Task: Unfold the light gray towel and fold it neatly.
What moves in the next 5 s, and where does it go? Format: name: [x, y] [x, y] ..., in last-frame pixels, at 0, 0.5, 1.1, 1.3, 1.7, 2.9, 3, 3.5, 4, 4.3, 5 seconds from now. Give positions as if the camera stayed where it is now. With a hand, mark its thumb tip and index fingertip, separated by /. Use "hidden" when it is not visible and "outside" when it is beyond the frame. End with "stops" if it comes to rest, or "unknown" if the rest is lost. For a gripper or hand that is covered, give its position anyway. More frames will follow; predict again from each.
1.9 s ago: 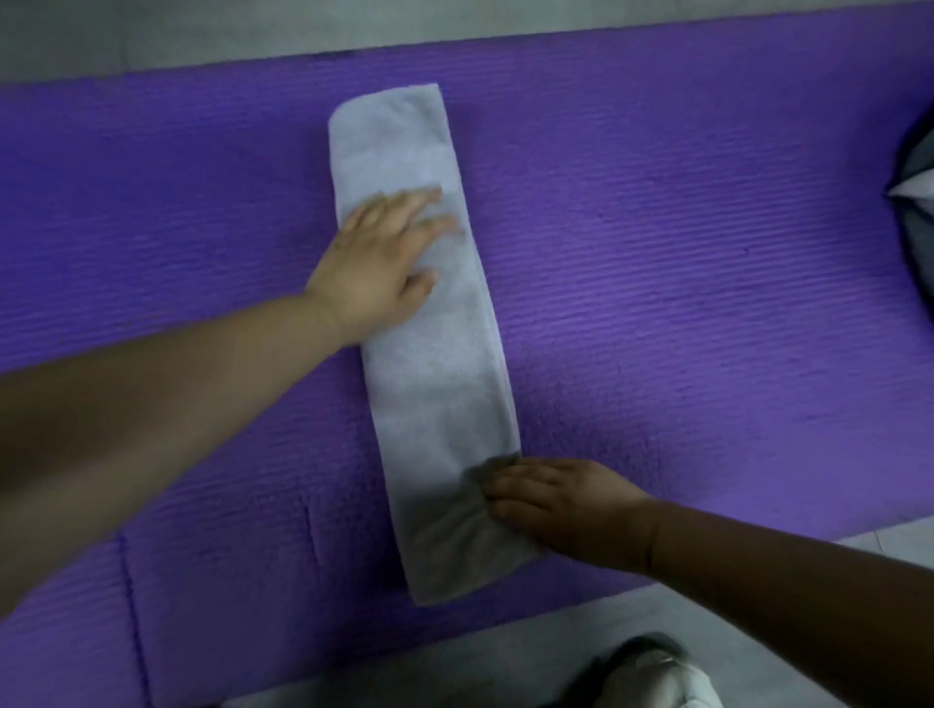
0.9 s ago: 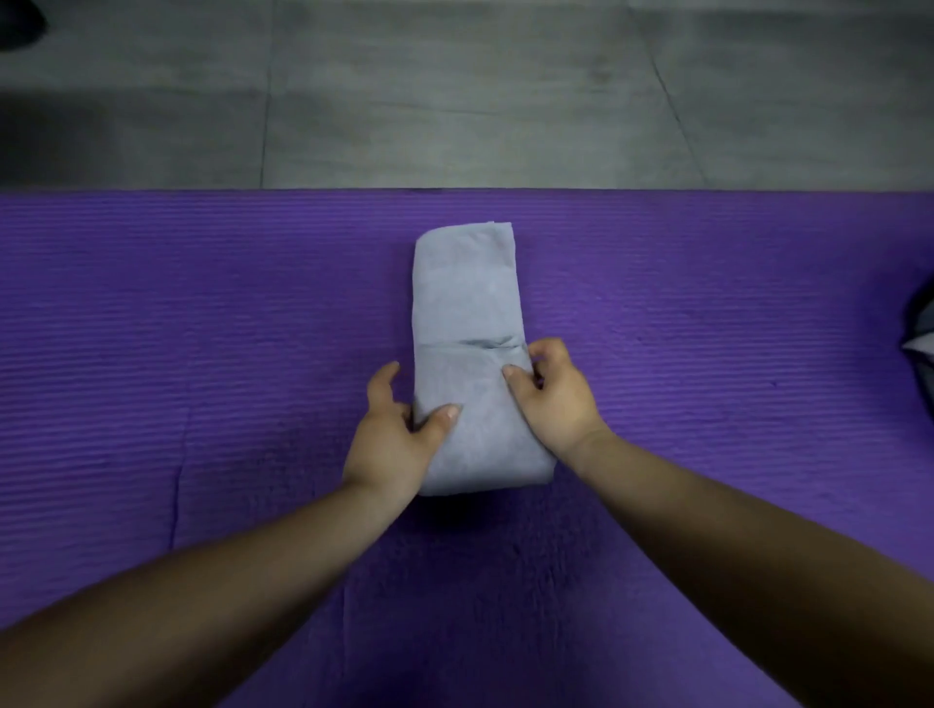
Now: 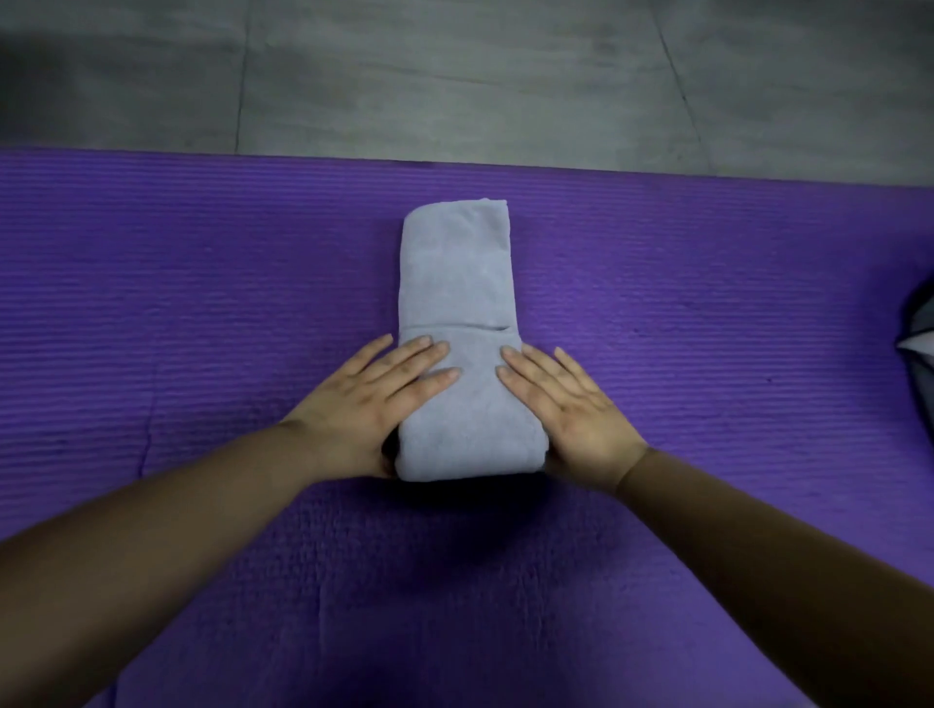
light gray towel: [464, 347] [456, 434] [448, 377] [444, 372] [455, 382] [409, 444] [396, 511] [375, 560] [382, 548] [399, 517] [420, 461]
left hand: [403, 475]/[445, 363] [421, 553]/[428, 431] [432, 359]/[374, 318] [420, 348]/[361, 318] [448, 383]/[413, 295] [378, 514]/[389, 385] [337, 645]/[375, 479] [337, 657]/[359, 571] [298, 619]/[344, 585] [356, 571]/[382, 474] [424, 406]/[411, 417]
right hand: [520, 435]/[501, 363] [483, 504]/[490, 432] [497, 332]/[500, 350] [495, 318]/[492, 341] [484, 371]/[504, 332] [421, 504]/[494, 429] [408, 636]/[458, 527] [423, 420]/[439, 408] [458, 466]/[468, 442] [484, 433]/[486, 428] [445, 478]/[445, 468]

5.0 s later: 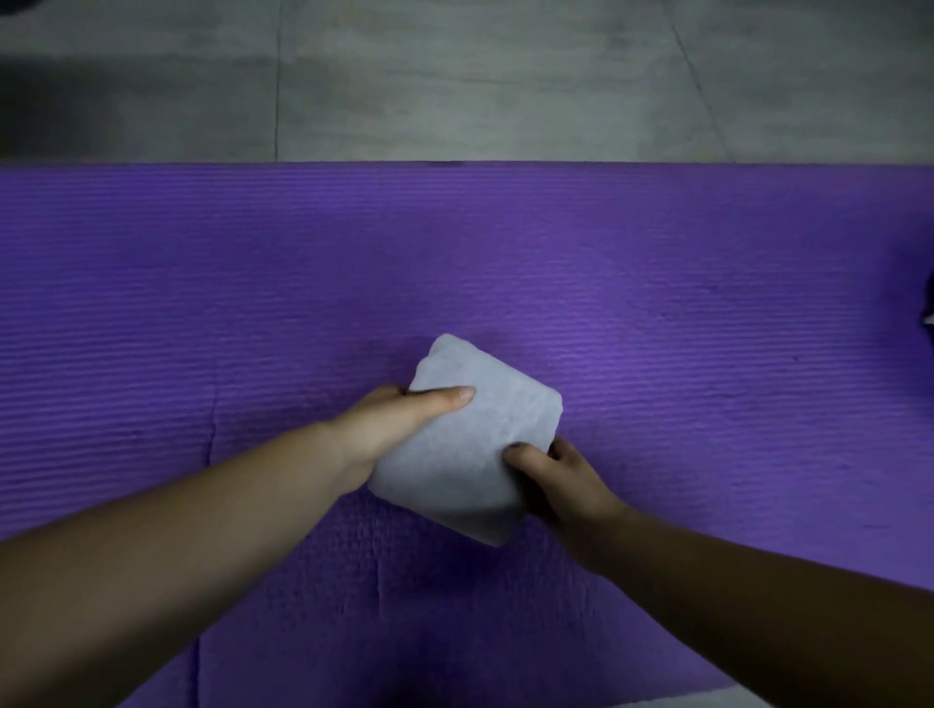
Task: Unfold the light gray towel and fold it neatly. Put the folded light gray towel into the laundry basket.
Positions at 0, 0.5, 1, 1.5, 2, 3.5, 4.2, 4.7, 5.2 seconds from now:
light gray towel: [468, 439] [711, 590] hidden hidden hidden outside outside outside outside
left hand: [472, 388]/[456, 400] [721, 456]/[702, 483] unknown
right hand: [493, 454]/[490, 446] [919, 535]/[786, 495] unknown

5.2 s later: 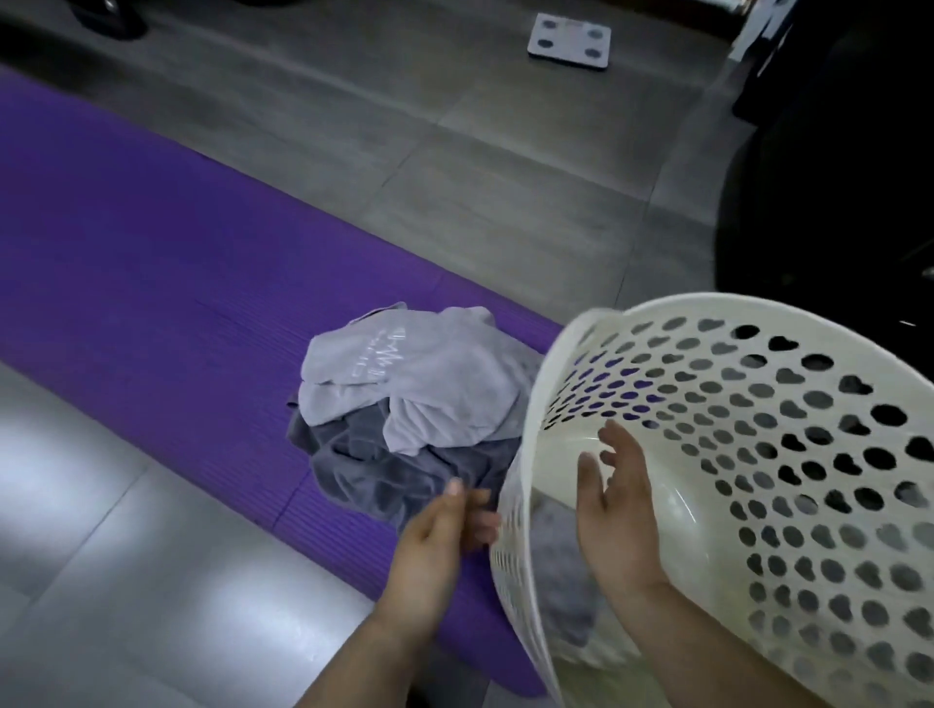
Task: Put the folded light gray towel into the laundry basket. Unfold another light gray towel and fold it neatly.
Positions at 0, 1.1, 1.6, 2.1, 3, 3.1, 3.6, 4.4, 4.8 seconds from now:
light gray towel: [416, 374] [428, 328] hidden hidden hidden hidden hidden hidden hidden
left hand: [463, 470]/[499, 500] [388, 255]/[397, 266] unknown
right hand: [575, 447]/[593, 417] [502, 496]/[556, 411] unknown

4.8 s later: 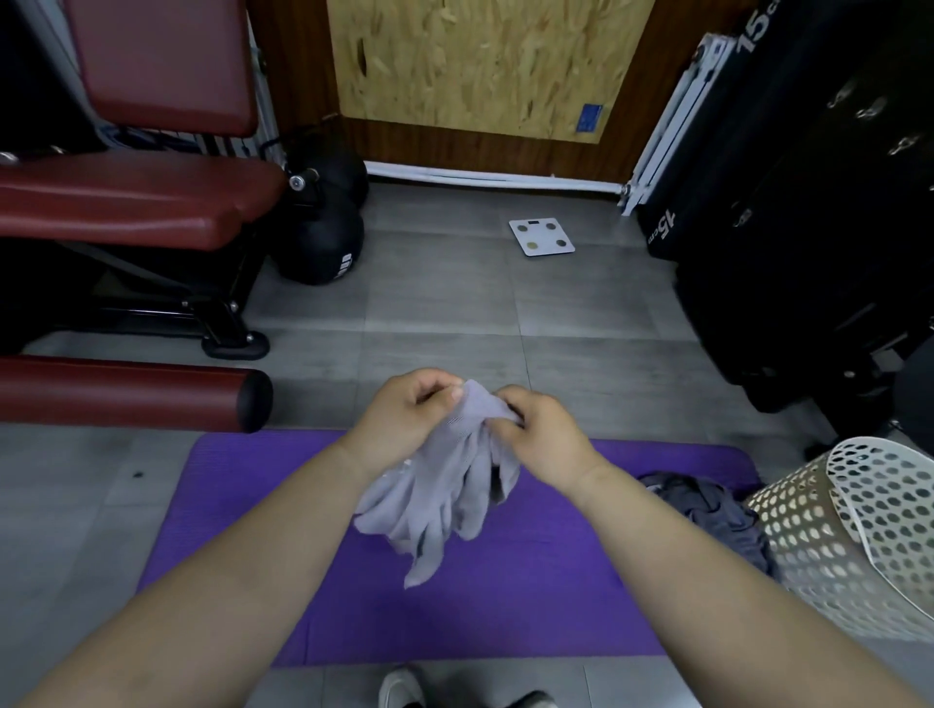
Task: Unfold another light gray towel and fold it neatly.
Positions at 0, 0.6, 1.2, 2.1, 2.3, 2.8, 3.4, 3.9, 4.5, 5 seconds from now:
light gray towel: [442, 479] [490, 518] [505, 596] [332, 504] [354, 436] [403, 529] [409, 554] [417, 558] [427, 530] [424, 523]
left hand: [463, 385]/[471, 387] [478, 445]/[456, 436] [419, 555]/[423, 516] [193, 442]/[202, 452] [221, 406]/[234, 414] [349, 572]/[343, 578] [378, 527]/[380, 503] [386, 498]/[388, 474] [397, 478]/[393, 457] [422, 586]/[419, 588]
right hand: [487, 411]/[481, 415] [471, 422]/[481, 426] [530, 546]/[543, 529] [524, 460]/[511, 467] [532, 434]/[524, 419] [495, 586]/[485, 586] [512, 549]/[522, 544] [528, 526]/[543, 519] [545, 505]/[566, 495] [543, 557]/[546, 557]

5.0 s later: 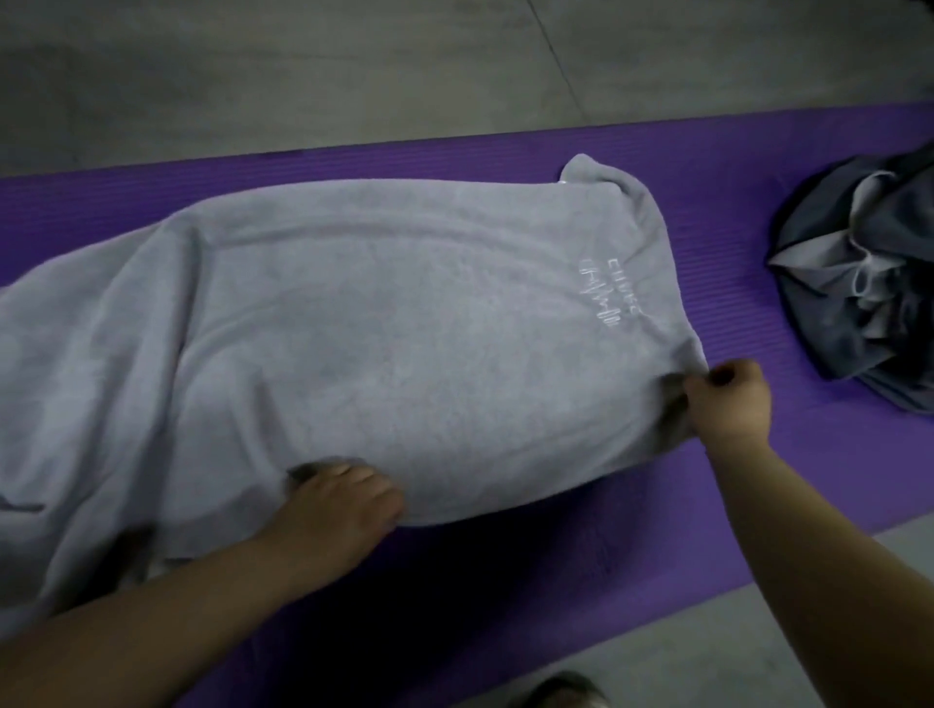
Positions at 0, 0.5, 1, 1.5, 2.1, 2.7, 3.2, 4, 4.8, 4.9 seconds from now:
light gray towel: [358, 365] [338, 364] [381, 403] [423, 424] [443, 412] [382, 424] [82, 488] [181, 497] outside outside
left hand: [390, 532]/[384, 533] [377, 513]/[368, 524] [463, 597]/[442, 602] [294, 294]/[271, 256] [269, 261]/[256, 266] outside outside outside outside outside
right hand: [690, 378]/[701, 375] [622, 358]/[622, 379] [816, 388]/[824, 391] [679, 237]/[673, 226] [708, 157]/[696, 153] [416, 255]/[418, 213] outside [195, 316]/[229, 261] outside outside

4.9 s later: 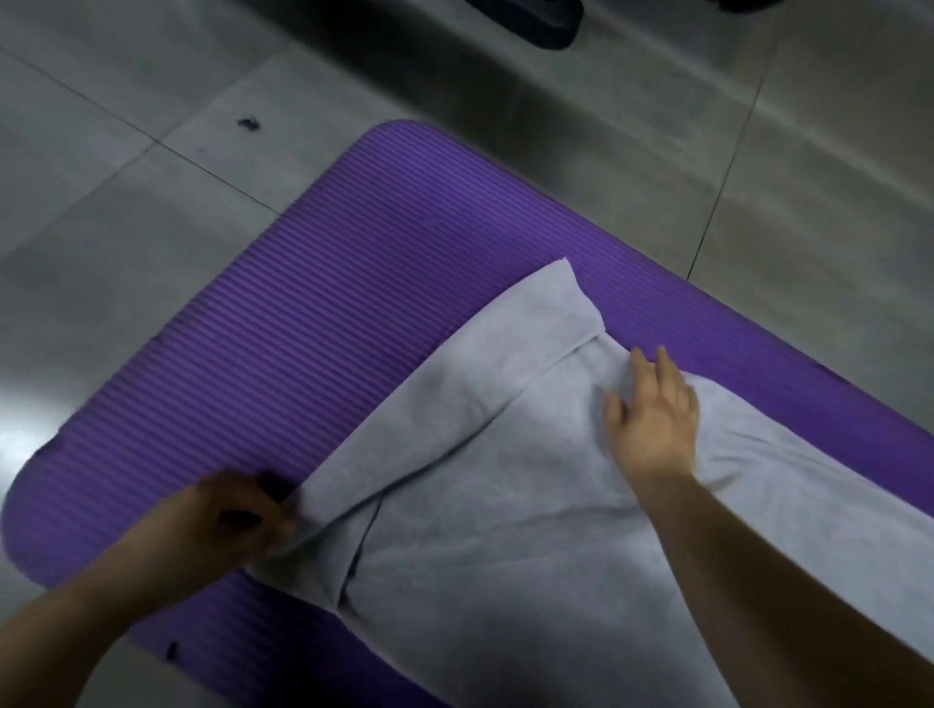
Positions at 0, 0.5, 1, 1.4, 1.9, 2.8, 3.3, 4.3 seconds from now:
light gray towel: [613, 533] [647, 536] [633, 525] [639, 532] [667, 573] [627, 557] [628, 545] [663, 596]
left hand: [313, 553]/[299, 544] [572, 263]/[574, 238] [523, 219]/[516, 197] [419, 510]/[394, 500] [384, 572]/[368, 563] [261, 517]/[236, 529] [340, 480]/[311, 451] [368, 532]/[385, 564]
right hand: [602, 381]/[633, 349] [623, 440]/[639, 394] [591, 470]/[614, 432] [581, 482]/[607, 418] [546, 524]/[570, 472] [380, 687]/[385, 671] [546, 488]/[565, 470] [297, 644]/[356, 544]

